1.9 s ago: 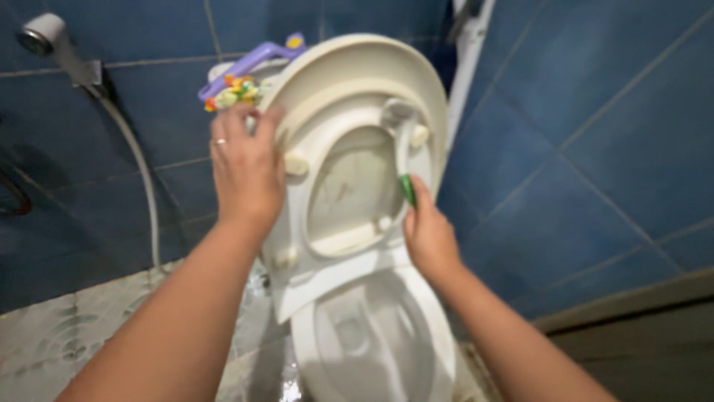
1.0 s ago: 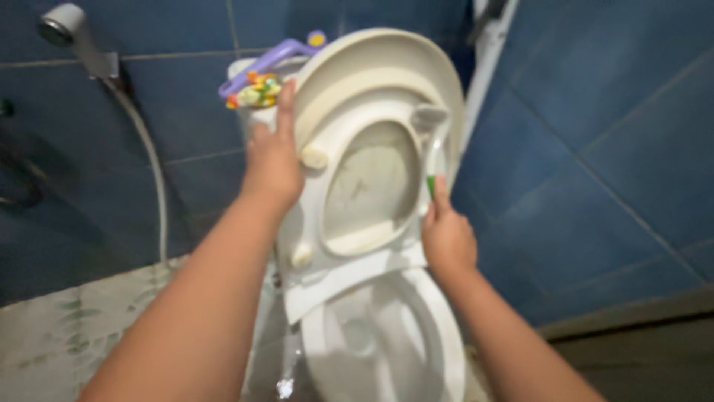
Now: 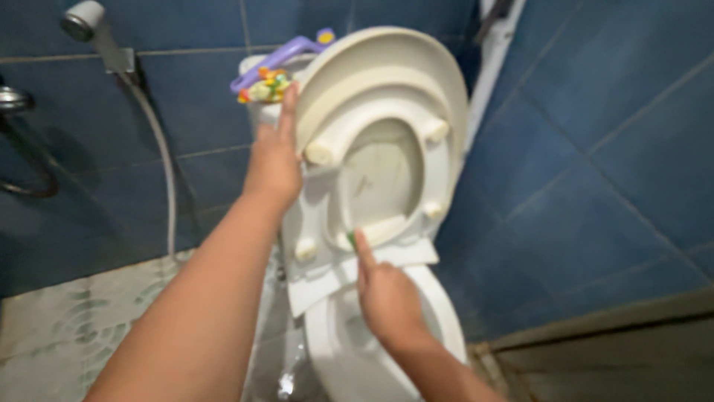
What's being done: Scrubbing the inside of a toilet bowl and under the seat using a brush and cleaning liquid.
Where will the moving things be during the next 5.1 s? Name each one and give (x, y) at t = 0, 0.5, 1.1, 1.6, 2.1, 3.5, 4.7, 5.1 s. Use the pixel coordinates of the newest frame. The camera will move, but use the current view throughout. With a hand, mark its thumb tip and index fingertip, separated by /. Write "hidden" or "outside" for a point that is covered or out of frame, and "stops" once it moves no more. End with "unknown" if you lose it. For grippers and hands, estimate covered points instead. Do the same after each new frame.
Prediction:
white toilet brush with green handle: (351, 234) (367, 269) (368, 241) (379, 212) (352, 300) (371, 288) (446, 210) (446, 231)
left hand: (295, 156)/(295, 86) (291, 164)/(281, 95) (289, 179)/(274, 119) (286, 187)/(269, 131) (284, 186)/(265, 132) (280, 199)/(265, 142) (321, 176)/(329, 134) (323, 175)/(331, 139)
right hand: (361, 268)/(359, 231) (386, 291)/(357, 256) (395, 264)/(365, 237) (386, 235)/(386, 209) (365, 320)/(358, 298) (379, 303)/(376, 286) (448, 228)/(452, 207) (450, 246)/(453, 224)

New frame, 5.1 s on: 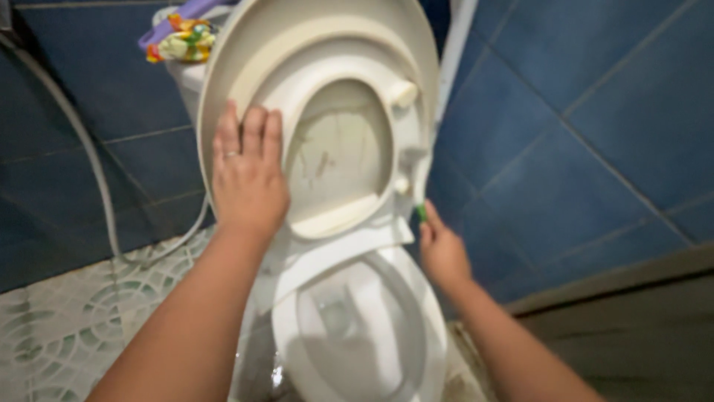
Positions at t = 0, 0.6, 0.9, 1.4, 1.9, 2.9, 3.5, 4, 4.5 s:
white toilet brush with green handle: (421, 209) (412, 214) (419, 154) (421, 168) (417, 264) (325, 294) (312, 314) (335, 296) (333, 291)
left hand: (273, 156)/(277, 113) (285, 166)/(277, 112) (281, 172)/(277, 117) (270, 159)/(276, 119) (274, 238)/(262, 187) (259, 286)/(251, 265) (251, 284)/(249, 266) (260, 196)/(212, 179) (255, 194)/(214, 181)
right hand: (426, 224)/(429, 200) (416, 228)/(421, 205) (420, 174)/(426, 150) (423, 187)/(427, 163) (421, 272)/(423, 267) (348, 313)/(342, 285) (335, 342)/(322, 307) (342, 318)/(342, 295) (337, 313)/(339, 290)

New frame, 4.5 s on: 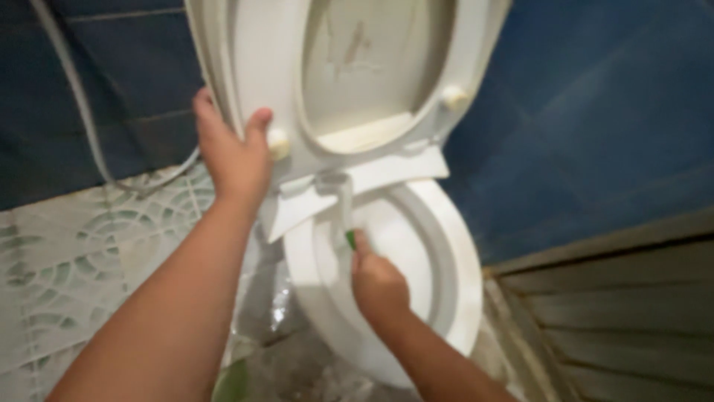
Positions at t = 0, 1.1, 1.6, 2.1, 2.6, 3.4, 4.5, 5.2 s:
white toilet brush with green handle: (350, 236) (327, 284) (334, 291) (335, 299) (381, 244) outside outside (411, 56)
yellow-orange cleaning liquid sachet: outside outside outside outside outside outside outside (367, 68)
left hand: (262, 109)/(209, 86) (272, 128)/(224, 99) (271, 129)/(228, 105) (267, 130)/(219, 103) (227, 106)/(193, 99) outside outside (351, 122)/(321, 78)
right hand: (355, 259)/(358, 234) (343, 310)/(332, 278) (359, 313)/(341, 289) (352, 316)/(342, 295) (396, 278)/(400, 261) outside outside (368, 104)/(368, 134)

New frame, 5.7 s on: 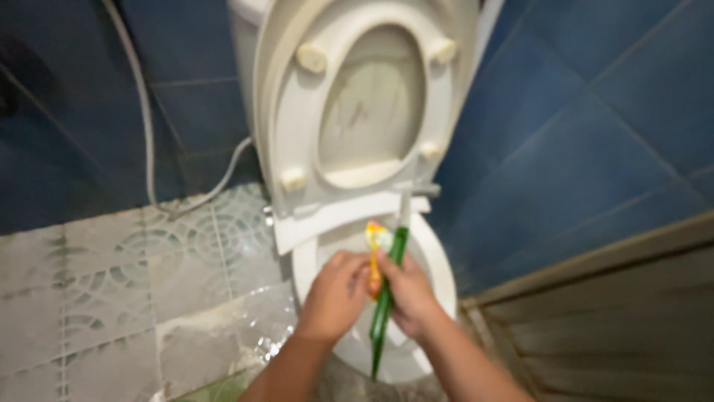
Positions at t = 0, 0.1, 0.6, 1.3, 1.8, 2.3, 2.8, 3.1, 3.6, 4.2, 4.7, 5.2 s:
white toilet brush with green handle: (400, 237) (395, 249) (343, 264) (344, 272) (373, 324) (413, 280) (373, 241) (365, 189) outside outside outside (389, 155)
yellow-orange cleaning liquid sachet: (378, 251) (373, 265) (332, 287) (333, 298) (369, 352) (392, 304) (346, 274) (275, 219) outside outside outside outside
left hand: (365, 270)/(367, 254) (359, 277)/(361, 272) (311, 286)/(304, 277) (311, 291)/(301, 275) (318, 285)/(312, 271) (377, 280)/(377, 279) (337, 256)/(343, 257) (270, 197)/(286, 198) outside outside outside (255, 120)/(223, 101)
right hand: (382, 252)/(373, 251) (377, 267)/(371, 272) (332, 281)/(335, 275) (331, 294)/(339, 291) (369, 350)/(378, 351) (397, 300)/(394, 295) (357, 258)/(360, 255) (347, 206)/(359, 201) outside outside outside (396, 159)/(390, 169)

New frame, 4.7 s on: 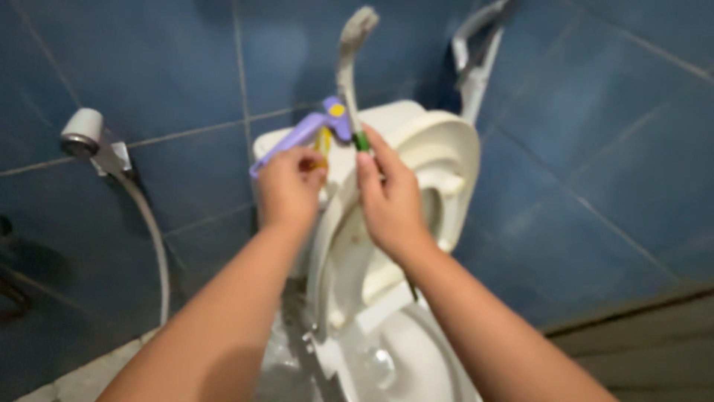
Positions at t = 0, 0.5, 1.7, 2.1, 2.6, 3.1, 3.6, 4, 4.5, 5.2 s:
white toilet brush with green handle: (360, 140) (440, 302) outside outside outside outside (368, 389) outside outside outside
yellow-orange cleaning liquid sachet: (321, 153) (319, 173) hidden hidden hidden hidden hidden hidden hidden hidden
left hand: (323, 174)/(318, 160) (324, 291)/(297, 283) outside/(323, 399) outside/(316, 394) (320, 401)/(313, 392) outside/(315, 393) stops
right hand: (361, 158)/(362, 128) (448, 306)/(441, 312) outside outside/(387, 401) outside outside outside/(372, 392) outside outside outside

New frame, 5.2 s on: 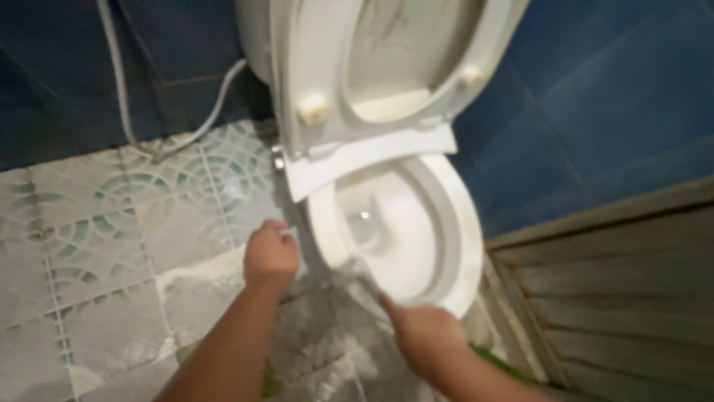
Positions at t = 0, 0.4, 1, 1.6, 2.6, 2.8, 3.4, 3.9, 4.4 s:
white toilet brush with green handle: (386, 301) (369, 274) (376, 290) (405, 312) (477, 354) (481, 328) (487, 304) (495, 284) (497, 241)
left hand: (284, 236)/(281, 227) (289, 238)/(286, 229) (305, 251)/(301, 242) (326, 257)/(316, 243) (376, 297)/(376, 267) (386, 302)/(392, 274) (369, 282)/(350, 239) (348, 280)/(342, 239) (342, 264)/(358, 224)
right hand: (406, 322)/(381, 292) (391, 302)/(368, 269) (399, 313)/(375, 277) (431, 340)/(406, 309) (502, 384)/(476, 343) (500, 351)/(482, 327) (496, 319)/(489, 311) (506, 299)/(499, 291) (506, 254)/(503, 252)

